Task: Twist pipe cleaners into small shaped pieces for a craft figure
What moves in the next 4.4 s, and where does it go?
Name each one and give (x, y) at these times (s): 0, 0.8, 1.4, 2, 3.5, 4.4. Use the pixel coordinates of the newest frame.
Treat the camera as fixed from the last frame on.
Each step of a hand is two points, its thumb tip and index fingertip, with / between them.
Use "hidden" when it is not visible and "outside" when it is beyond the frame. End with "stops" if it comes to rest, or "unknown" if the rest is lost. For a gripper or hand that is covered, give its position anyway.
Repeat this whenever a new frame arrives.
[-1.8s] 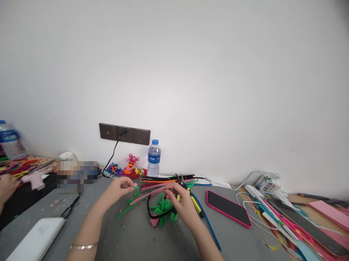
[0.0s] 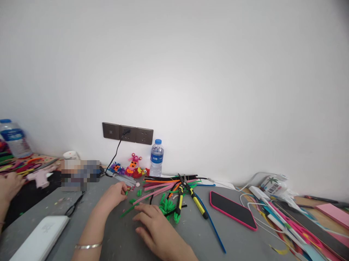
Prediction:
small folded green pipe cleaner piece: (127, 192) (137, 189) (147, 187) (156, 186) (163, 189) (165, 191)
short green pipe cleaner length: (129, 211) (126, 211) (132, 230) (168, 187) (165, 193) (166, 194)
left hand: (123, 196)/(126, 194) (124, 192)/(126, 194) (147, 185)/(146, 185) (158, 187)/(159, 187) (163, 189)/(162, 190) (163, 187)/(161, 191)
right hand: (139, 230)/(133, 222) (126, 245)/(125, 215) (138, 231)/(134, 228) (171, 188)/(168, 192) (167, 192)/(171, 199) (169, 193)/(168, 194)

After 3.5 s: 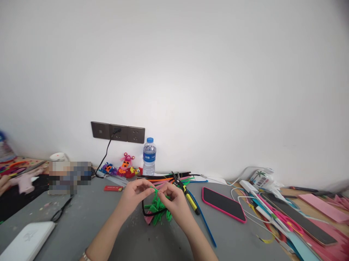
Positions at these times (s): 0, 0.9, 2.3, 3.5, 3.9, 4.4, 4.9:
small folded green pipe cleaner piece: (153, 188) (154, 191) (145, 186) (113, 206) stops
short green pipe cleaner length: (156, 192) (156, 194) (155, 190) (159, 186) (159, 185) (154, 186) (158, 196)
left hand: (154, 188)/(154, 190) (153, 187)/(152, 191) (144, 181)/(144, 183) (123, 191)/(115, 197) (148, 184)/(147, 189) (157, 188)/(151, 195) (162, 202)/(153, 206)
right hand: (157, 192)/(162, 198) (159, 192)/(159, 194) (158, 192)/(158, 194) (163, 186)/(161, 187) (160, 189)/(162, 190) (159, 190)/(161, 189) (163, 191)/(165, 194)

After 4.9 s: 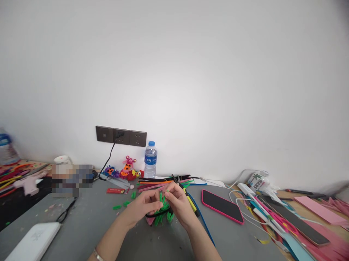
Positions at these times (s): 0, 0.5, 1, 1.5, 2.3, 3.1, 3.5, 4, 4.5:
short green pipe cleaner length: (161, 196) (162, 203) (162, 192) (161, 192) (160, 189) stops
left hand: (165, 202)/(156, 206) (165, 211)/(157, 213) (163, 196)/(160, 193) (160, 193)/(160, 190) (160, 188)/(160, 186) (159, 186)/(159, 187) (157, 183)/(157, 183) (155, 183)/(155, 183) (154, 184)/(155, 184)
right hand: (165, 192)/(167, 195) (163, 199)/(165, 200) (166, 188)/(169, 189) (166, 189)/(169, 192) (164, 190)/(168, 193) (162, 193)/(165, 193) stops

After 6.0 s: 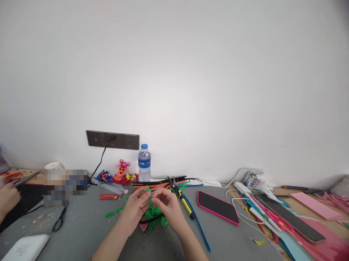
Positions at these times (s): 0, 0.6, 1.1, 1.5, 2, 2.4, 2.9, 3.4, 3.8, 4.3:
short green pipe cleaner length: (148, 190) (151, 194) (155, 203) (156, 199) (156, 199) (155, 197) (155, 194) (154, 195) stops
left hand: (150, 191)/(148, 192) (153, 196)/(149, 198) (156, 208)/(151, 209) (159, 201)/(155, 206) (157, 201)/(153, 207) (155, 197)/(152, 202) (153, 196)/(153, 194) (153, 195)/(152, 197) (154, 195)/(154, 196) (152, 192)/(155, 195)
right hand: (151, 198)/(152, 198) (155, 198)/(156, 201) (155, 207)/(156, 210) (156, 202)/(158, 205) (155, 202)/(152, 198) (156, 199)/(153, 195) (154, 196)/(153, 193) (156, 193)/(155, 197) (156, 193)/(158, 200) (156, 193)/(157, 200)

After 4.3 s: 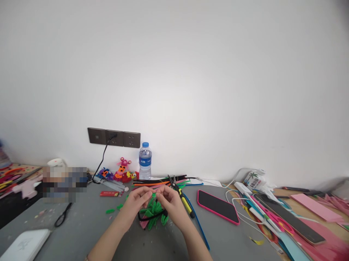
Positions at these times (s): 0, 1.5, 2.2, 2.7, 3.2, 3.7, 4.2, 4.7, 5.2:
left hand: (152, 190)/(155, 193) (155, 197)/(155, 197) (153, 191)/(153, 194) (152, 192)/(153, 192) (153, 194)/(151, 199) (154, 197)/(152, 203) (153, 195)/(152, 200) (152, 194)/(153, 194) (153, 194)/(152, 195)

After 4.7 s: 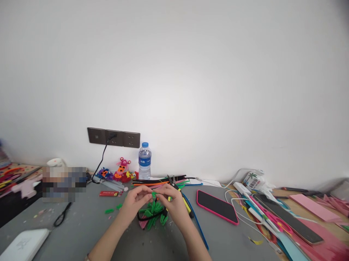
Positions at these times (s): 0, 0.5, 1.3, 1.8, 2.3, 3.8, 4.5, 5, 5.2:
left hand: (152, 194)/(152, 194) (152, 194)/(152, 195) (151, 195)/(153, 195) (151, 193)/(152, 198) (153, 198)/(149, 203) (115, 204)/(113, 207) (113, 203)/(112, 204) (111, 212)/(111, 211) (110, 214)/(111, 216)
right hand: (157, 194)/(152, 193) (158, 193)/(156, 195) (156, 194)/(157, 199) (156, 194)/(156, 199) (157, 195)/(155, 198) (161, 190)/(160, 195) stops

